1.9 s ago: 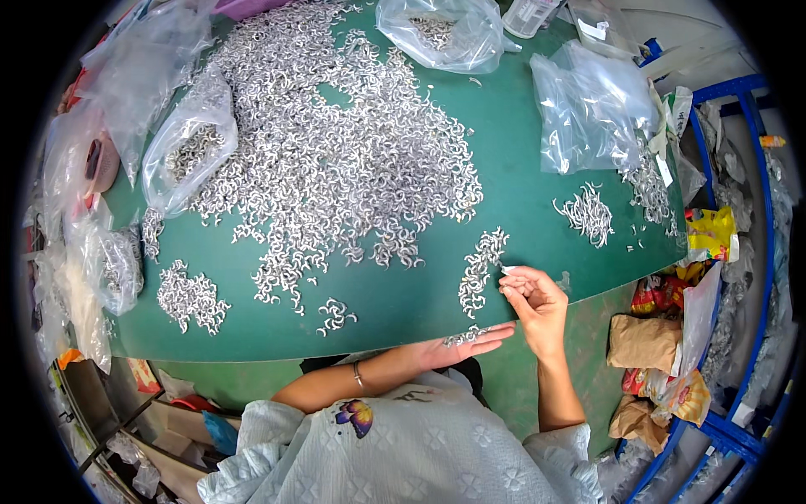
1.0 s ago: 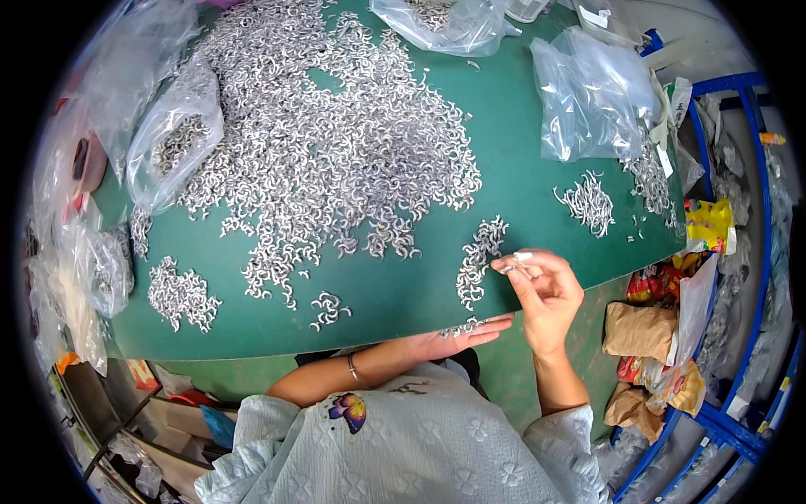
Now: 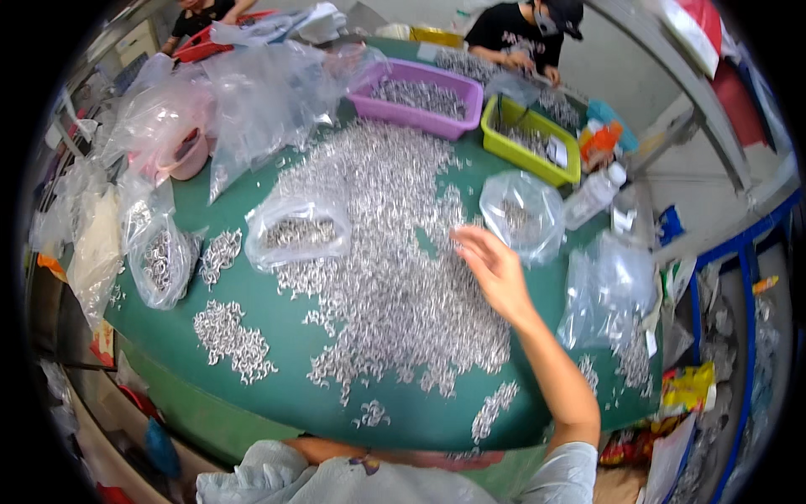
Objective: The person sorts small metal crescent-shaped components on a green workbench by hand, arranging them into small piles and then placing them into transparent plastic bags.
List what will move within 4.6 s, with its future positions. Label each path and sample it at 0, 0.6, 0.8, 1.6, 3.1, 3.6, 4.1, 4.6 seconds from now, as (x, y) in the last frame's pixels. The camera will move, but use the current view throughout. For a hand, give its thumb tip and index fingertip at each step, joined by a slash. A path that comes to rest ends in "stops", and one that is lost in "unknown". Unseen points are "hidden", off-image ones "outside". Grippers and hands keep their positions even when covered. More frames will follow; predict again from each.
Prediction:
handful of metal crescent pieces: (492, 411) (493, 419) (492, 419) (464, 443) (380, 468) (412, 401) (502, 239) (515, 230)
right hand: (467, 250)/(462, 227) (497, 427)/(506, 396) (491, 421)/(500, 387) (464, 442)/(472, 409) (484, 396)/(501, 364) (532, 267)/(565, 253) (538, 246)/(554, 232) (537, 249)/(561, 228)

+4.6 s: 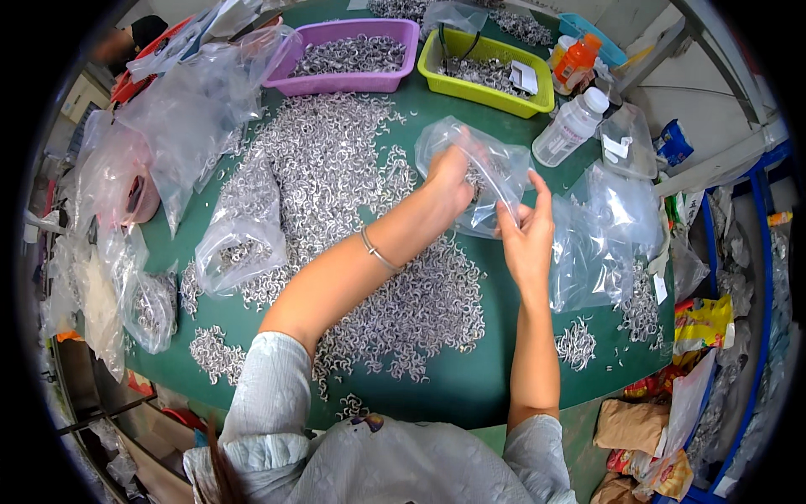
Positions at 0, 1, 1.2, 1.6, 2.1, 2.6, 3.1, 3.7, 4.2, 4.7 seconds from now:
left hand: (463, 127)/(477, 143) (470, 184)/(480, 174) (452, 189)/(465, 184) (454, 193)/(469, 189) (384, 289)/(423, 271) (366, 416)/(370, 400) (354, 417)/(345, 395) (338, 413)/(335, 396) (347, 414)/(351, 399) (347, 413)/(349, 398)
right hand: (499, 206)/(528, 174) (501, 206)/(525, 179) (504, 208)/(527, 180) (503, 203)/(525, 178) (513, 242)/(555, 200) (412, 401)/(412, 366) (409, 406)/(407, 382) (376, 434)/(368, 402) stops

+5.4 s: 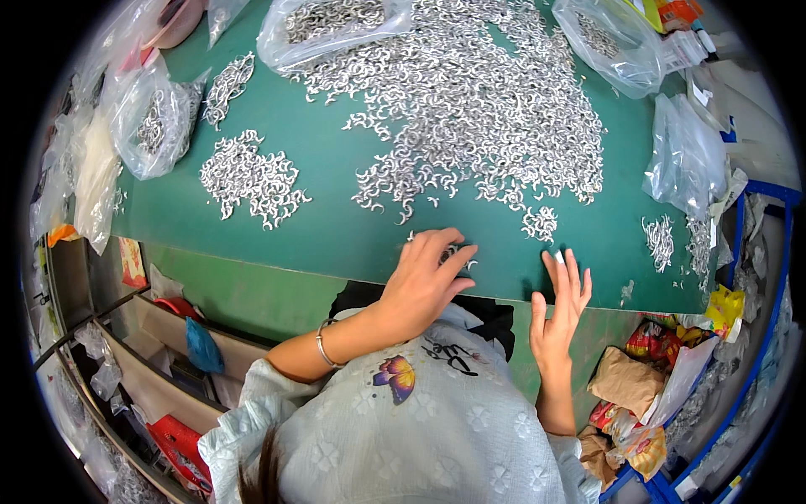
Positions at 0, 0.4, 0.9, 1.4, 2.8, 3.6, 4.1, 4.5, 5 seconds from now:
small bunch of metal crescent pieces: (455, 255) (436, 245) (440, 249) (461, 252) (456, 247) (450, 250) stops
left hand: (465, 285)/(473, 252) (443, 264)/(455, 249) (444, 274)/(458, 256) (455, 279)/(473, 261) (451, 275)/(466, 257) (436, 270)/(452, 254) stops
right hand: (529, 289)/(553, 256) (528, 280)/(566, 241) (474, 305)/(496, 250) (498, 288)/(525, 240) (488, 298)/(520, 248) (475, 303)/(497, 253) (489, 290)/(513, 249) (480, 288)/(498, 240) (498, 292)/(517, 249)

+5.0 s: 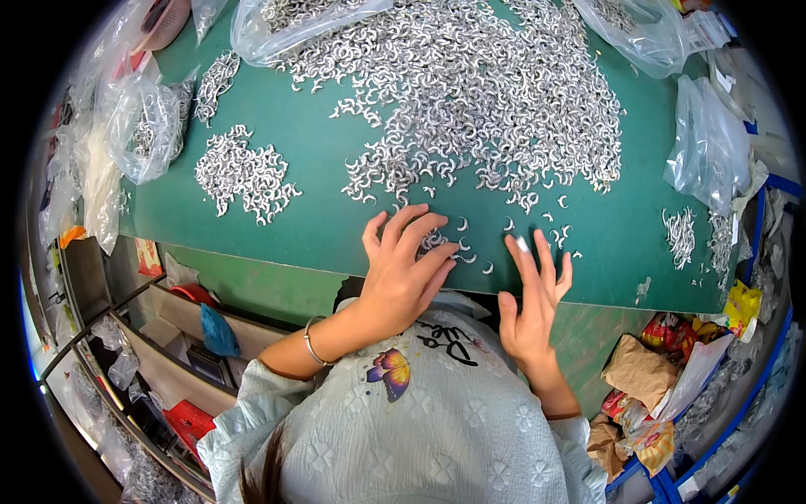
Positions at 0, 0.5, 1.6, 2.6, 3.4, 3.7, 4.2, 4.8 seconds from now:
small metal crescent piece: hidden hidden hidden (459, 228) (468, 134) (506, 69) hidden hidden
left hand: (441, 264)/(452, 249) (421, 272)/(415, 231) (427, 262)/(438, 241) (450, 230)/(451, 221) (442, 125)/(464, 117) (488, 69)/(503, 69) unknown
right hand: (501, 288)/(524, 242) (460, 313)/(489, 246) (459, 305)/(480, 242) (496, 281)/(508, 238) (586, 261)/(584, 237) (591, 259)/(586, 238) (589, 260)/(584, 242) (571, 262)/(575, 241)

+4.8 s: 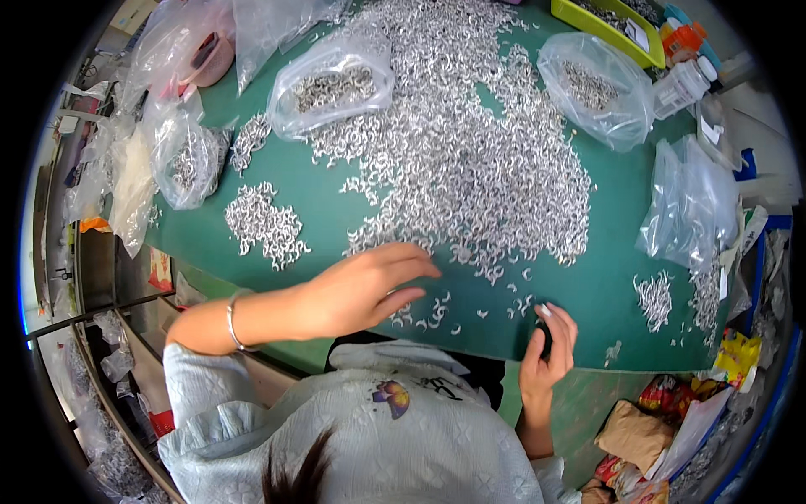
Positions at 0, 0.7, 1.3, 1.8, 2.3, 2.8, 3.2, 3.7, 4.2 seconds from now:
small bunch of metal crescent pieces: (422, 314) (399, 312) (382, 323) (364, 354) hidden hidden hidden hidden hidden
left hand: (418, 290)/(439, 269) (409, 356)/(428, 358) (400, 294)/(439, 316) (395, 329)/(403, 349) (244, 215)/(253, 199) (371, 270)/(375, 238) (380, 257)/(390, 244) (366, 251)/(374, 232) (369, 259)/(378, 239)
right hand: (538, 327)/(541, 308) (427, 345)/(436, 297) (407, 351)/(394, 307) (421, 342)/(413, 319) (431, 321)/(423, 307) (405, 298)/(397, 251) (426, 303)/(425, 252) (436, 291)/(443, 239) (427, 274)/(436, 222)

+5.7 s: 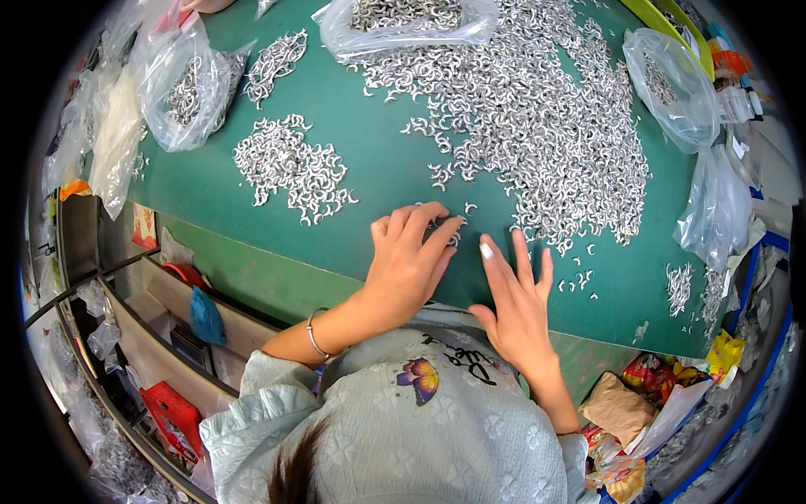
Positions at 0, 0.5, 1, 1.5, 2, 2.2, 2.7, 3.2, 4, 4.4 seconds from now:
small cluster of metal crescent pieces: (448, 228) (441, 221) (436, 212) (425, 217) (425, 217) (425, 217) (425, 217) (428, 216) (425, 223) (421, 213)
left hand: (442, 251)/(458, 228) (437, 256)/(444, 229) (442, 245)/(452, 217) (443, 260)/(461, 237) (456, 275)/(486, 256) (461, 285)/(483, 266) (449, 264)/(478, 239) (424, 249)/(449, 231) (497, 263)/(516, 250) (458, 262)/(470, 247)
right hand: (471, 310)/(489, 250) (466, 295)/(484, 238) (478, 304)/(507, 249) (479, 304)/(505, 248) (492, 289)/(528, 241) (503, 286)/(527, 241) (483, 299)/(504, 253) (460, 316)/(475, 266) (498, 314)/(517, 283) (486, 322)/(520, 275)

